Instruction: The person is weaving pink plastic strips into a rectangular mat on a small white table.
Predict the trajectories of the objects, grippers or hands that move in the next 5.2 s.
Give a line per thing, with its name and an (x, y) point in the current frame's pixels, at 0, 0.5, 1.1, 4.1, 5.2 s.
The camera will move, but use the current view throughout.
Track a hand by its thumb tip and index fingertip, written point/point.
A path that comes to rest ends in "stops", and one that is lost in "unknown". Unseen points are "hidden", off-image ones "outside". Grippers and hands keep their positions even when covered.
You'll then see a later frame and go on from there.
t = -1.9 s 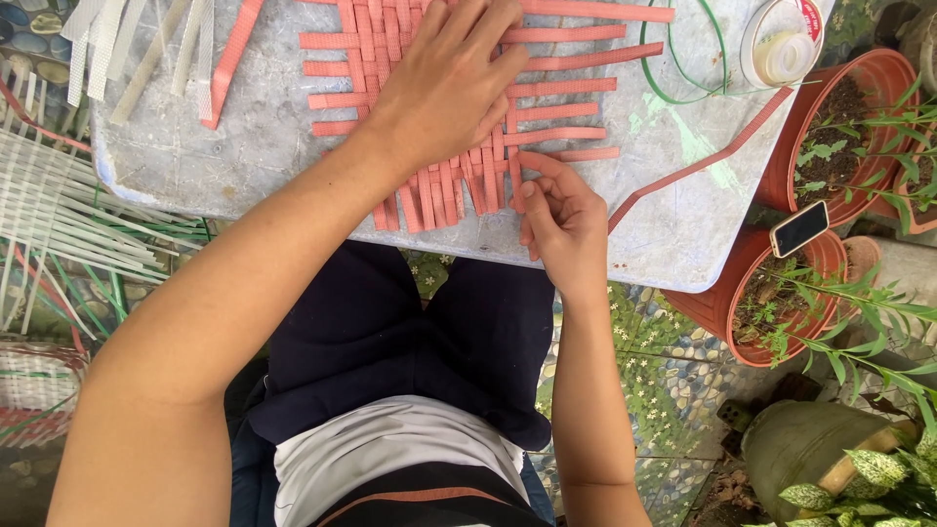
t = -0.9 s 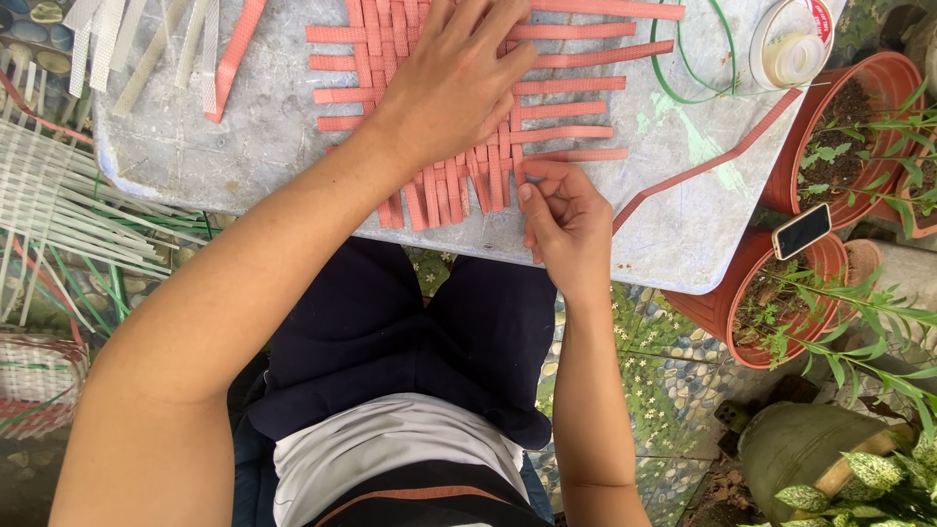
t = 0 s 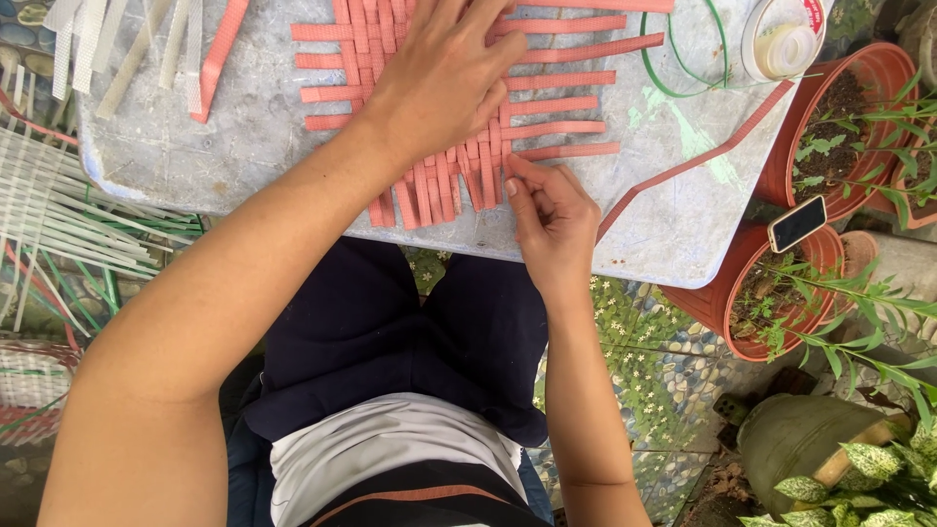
left hand: (490, 68)/(494, 62) (485, 65)/(491, 63) (487, 64)/(491, 60) (509, 96)/(546, 70) (451, 106)/(508, 122)
right hand: (515, 181)/(509, 161) (515, 185)/(510, 162) (512, 186)/(515, 163) (685, 190)/(720, 166) (663, 166)/(676, 176)

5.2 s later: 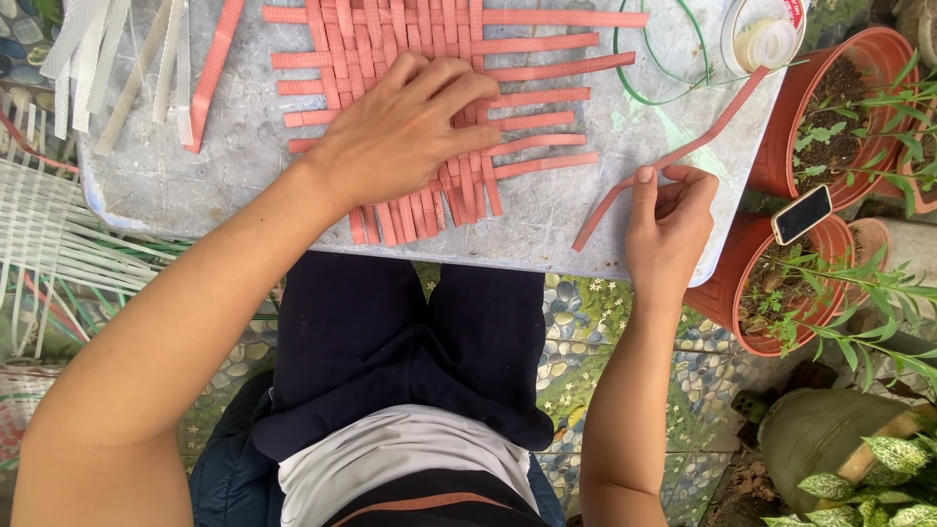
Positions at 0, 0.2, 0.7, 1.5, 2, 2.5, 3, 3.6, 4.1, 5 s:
long pink plastic strip: (671, 158) (670, 156) (702, 178) (466, 317) (487, 371) (442, 380) (508, 387) (467, 398) (523, 291) (608, 265)
left hand: (435, 125)/(491, 137) (443, 125)/(498, 138) (459, 145)/(499, 130) (407, 296)/(423, 291) (425, 341)/(444, 357) (365, 323)/(392, 328) (449, 409)/(437, 433) (432, 363)/(411, 415) (501, 221)/(500, 221) (477, 190)/(489, 151)
right hand: (649, 171)/(664, 180) (649, 152)/(658, 184) (691, 196)/(678, 204) (513, 317)/(492, 321) (551, 342)/(525, 351) (502, 382)/(473, 374) (582, 341)/(547, 336) (530, 356)/(513, 364) (527, 332)/(513, 341) (612, 273)/(608, 240)

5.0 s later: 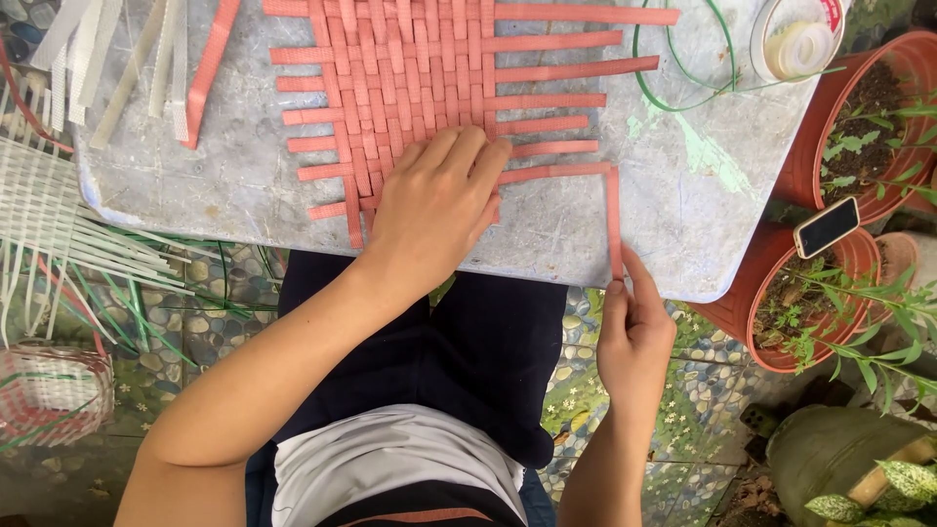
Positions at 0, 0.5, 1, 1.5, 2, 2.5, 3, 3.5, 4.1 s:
long pink plastic strip: (618, 278) (582, 267) (593, 255) (550, 256) (553, 264) (540, 248) (537, 233) (534, 229) (522, 226)
left hand: (484, 195)/(497, 156) (484, 195)/(499, 152) (483, 189)/(503, 162) (480, 184)/(507, 161) (483, 185)/(508, 160) (499, 165)/(512, 115) (489, 150)/(515, 120) (487, 153)/(518, 111) (483, 152)/(509, 79)
right hand: (622, 287)/(620, 252) (588, 271)/(573, 252) (596, 241)/(580, 226) (555, 214)/(539, 223) (553, 213)/(529, 210) (540, 198)/(532, 212) (538, 192)/(535, 202) (539, 236)/(540, 227) (529, 233)/(523, 225)

